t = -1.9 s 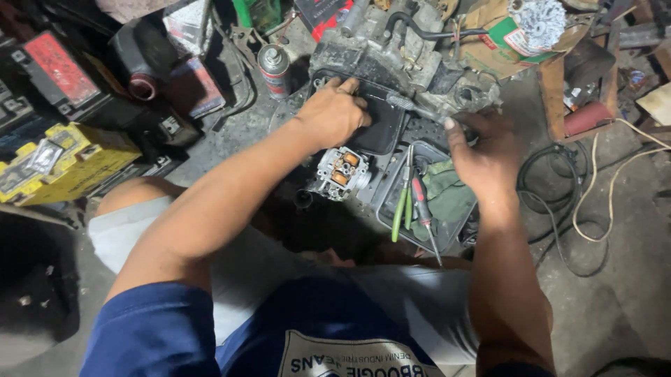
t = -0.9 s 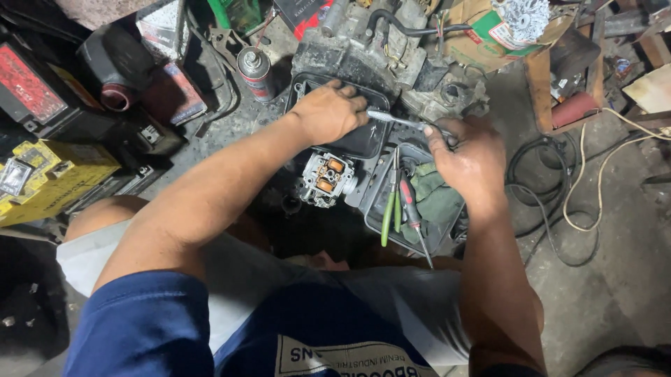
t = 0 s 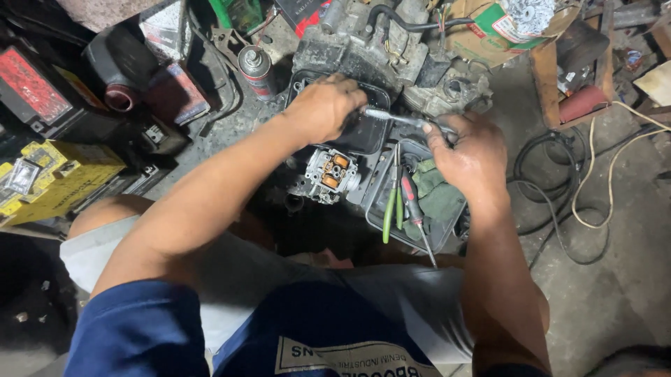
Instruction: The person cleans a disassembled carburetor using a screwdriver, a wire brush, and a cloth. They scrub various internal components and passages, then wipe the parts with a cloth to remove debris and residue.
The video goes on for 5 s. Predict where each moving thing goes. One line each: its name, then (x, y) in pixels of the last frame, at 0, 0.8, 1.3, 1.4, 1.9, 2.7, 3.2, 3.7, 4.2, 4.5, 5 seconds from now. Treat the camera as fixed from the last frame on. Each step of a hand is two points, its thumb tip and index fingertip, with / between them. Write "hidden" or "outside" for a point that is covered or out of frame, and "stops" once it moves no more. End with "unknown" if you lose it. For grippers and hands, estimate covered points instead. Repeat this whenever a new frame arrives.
toothbrush with green handle: (410, 121) (395, 117) (411, 102) (396, 117) (397, 115) (413, 113) (411, 114) (409, 110) (416, 108) (401, 115) (409, 109)
small brass carburetor jet: hidden (344, 100) (348, 98) (349, 96) (355, 102) (357, 104) (356, 105) (352, 105) (349, 100) (349, 110) (359, 109)
left hand: (357, 111)/(357, 105) (349, 112)/(352, 84) (348, 112)/(354, 79) (346, 114)/(354, 80) (352, 119)/(359, 85) (358, 120)/(363, 86) (359, 126)/(360, 93) (355, 123)/(352, 90) (348, 118)/(348, 85) (353, 124)/(353, 90) (357, 117)/(365, 86)
right hand: (429, 130)/(439, 124) (406, 122)/(409, 119) (429, 111)/(433, 107) (410, 122)/(414, 114) (414, 120)/(414, 114) (429, 121)/(429, 115) (427, 121)/(429, 111) (425, 121)/(425, 111) (432, 119)/(432, 112) (418, 125)/(418, 116) (424, 119)/(424, 112)

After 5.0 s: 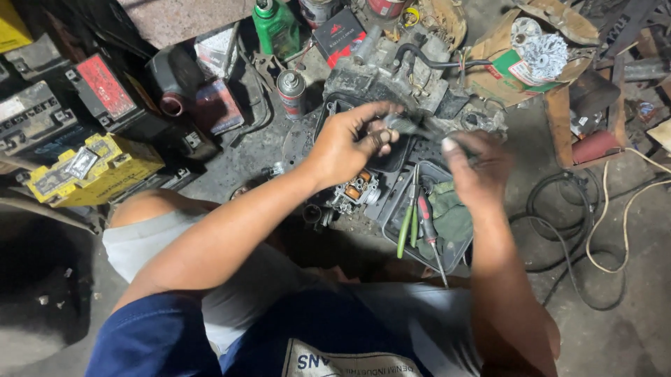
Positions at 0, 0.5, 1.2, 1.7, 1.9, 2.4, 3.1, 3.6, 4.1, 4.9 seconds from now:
toothbrush with green handle: (433, 135) (443, 133) (451, 125) (441, 129) (447, 128) (446, 128) (437, 138) (433, 136) (426, 138) (433, 133)
small brass carburetor jet: (391, 129) (390, 121) (391, 123) (392, 126) (391, 125) (394, 131) (383, 126) (372, 107) (373, 110) (370, 113)
left hand: (388, 136)/(398, 110) (381, 129)/(395, 106) (386, 137)/(393, 112) (393, 145)/(395, 118) (394, 145)/(394, 121) (394, 152)/(394, 133) (387, 132)/(387, 120) (374, 115)/(380, 99) (372, 117)/(379, 103) (379, 121)/(375, 104)
right hand: (446, 145)/(447, 139) (456, 143)/(453, 140) (468, 135)/(464, 134) (456, 140)/(456, 134) (463, 142)/(465, 135) (464, 135)/(469, 130) (456, 144)/(457, 137) (453, 147)/(459, 134) (447, 147)/(452, 135) (452, 143)/(451, 137)

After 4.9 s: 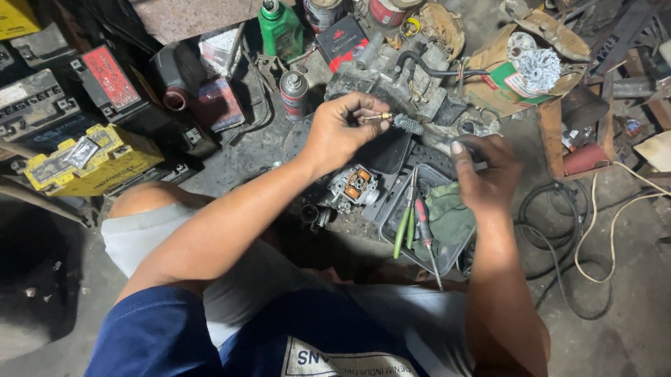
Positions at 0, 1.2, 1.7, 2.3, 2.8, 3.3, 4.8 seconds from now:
toothbrush with green handle: (439, 139) (423, 147) (418, 149) (404, 139) stops
small brass carburetor jet: (379, 117) (404, 121) (385, 115) (385, 123) (443, 165) (445, 187) (431, 184)
green cloth: (448, 217) (448, 217) (448, 217) (448, 217) (471, 208) (483, 194) (445, 200)
left hand: (387, 125)/(384, 108) (394, 131)/(402, 123) (384, 118)/(386, 110) (388, 129)/(387, 122) (445, 172)/(450, 159) (444, 191)/(444, 182) (426, 185)/(415, 169)
right hand: (456, 150)/(456, 144) (437, 154)/(440, 145) (438, 166)/(441, 149) (460, 159)/(463, 142) (478, 210)/(486, 192) (466, 198)/(469, 185) (451, 186)/(444, 195)

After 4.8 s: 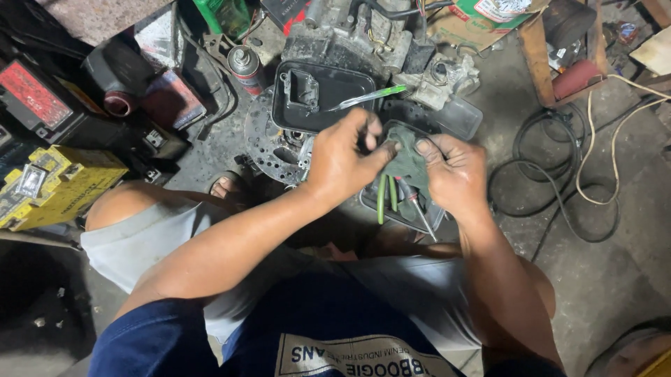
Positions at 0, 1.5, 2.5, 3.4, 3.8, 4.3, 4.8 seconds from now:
small brass carburetor jet: (399, 146) (405, 145) hidden hidden (322, 149) (322, 158) (324, 156)
green cloth: (409, 164) (418, 164) (428, 176) stops
carburetor body with orange floats: (308, 156) (308, 156) (321, 160) (323, 166) (316, 164) stops
left hand: (393, 149)/(377, 133) (395, 151)/(390, 145) (306, 155)/(309, 142) (320, 160)/(324, 151) (301, 168)/(307, 140) stops
right hand: (422, 143)/(417, 153) (439, 141)/(435, 138) (352, 164)/(348, 142) (346, 165)/(340, 144) (333, 159)/(328, 147) (325, 161)/(324, 150) (325, 159)/(326, 152)

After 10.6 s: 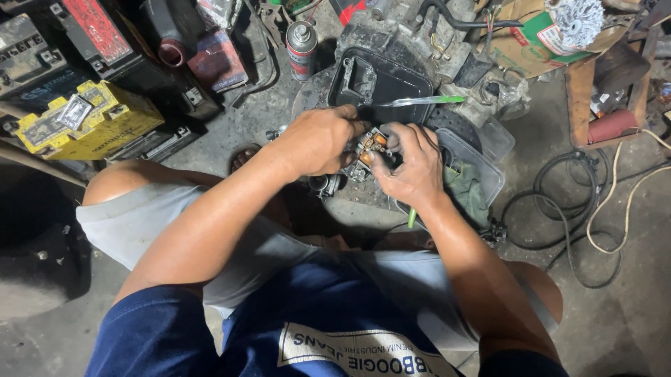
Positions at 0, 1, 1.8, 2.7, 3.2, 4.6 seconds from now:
right hand: (373, 151)/(384, 132) (375, 149)/(379, 137) (374, 148)/(378, 139) (372, 147)/(376, 140) (367, 147)/(378, 133) (371, 145)/(375, 142)

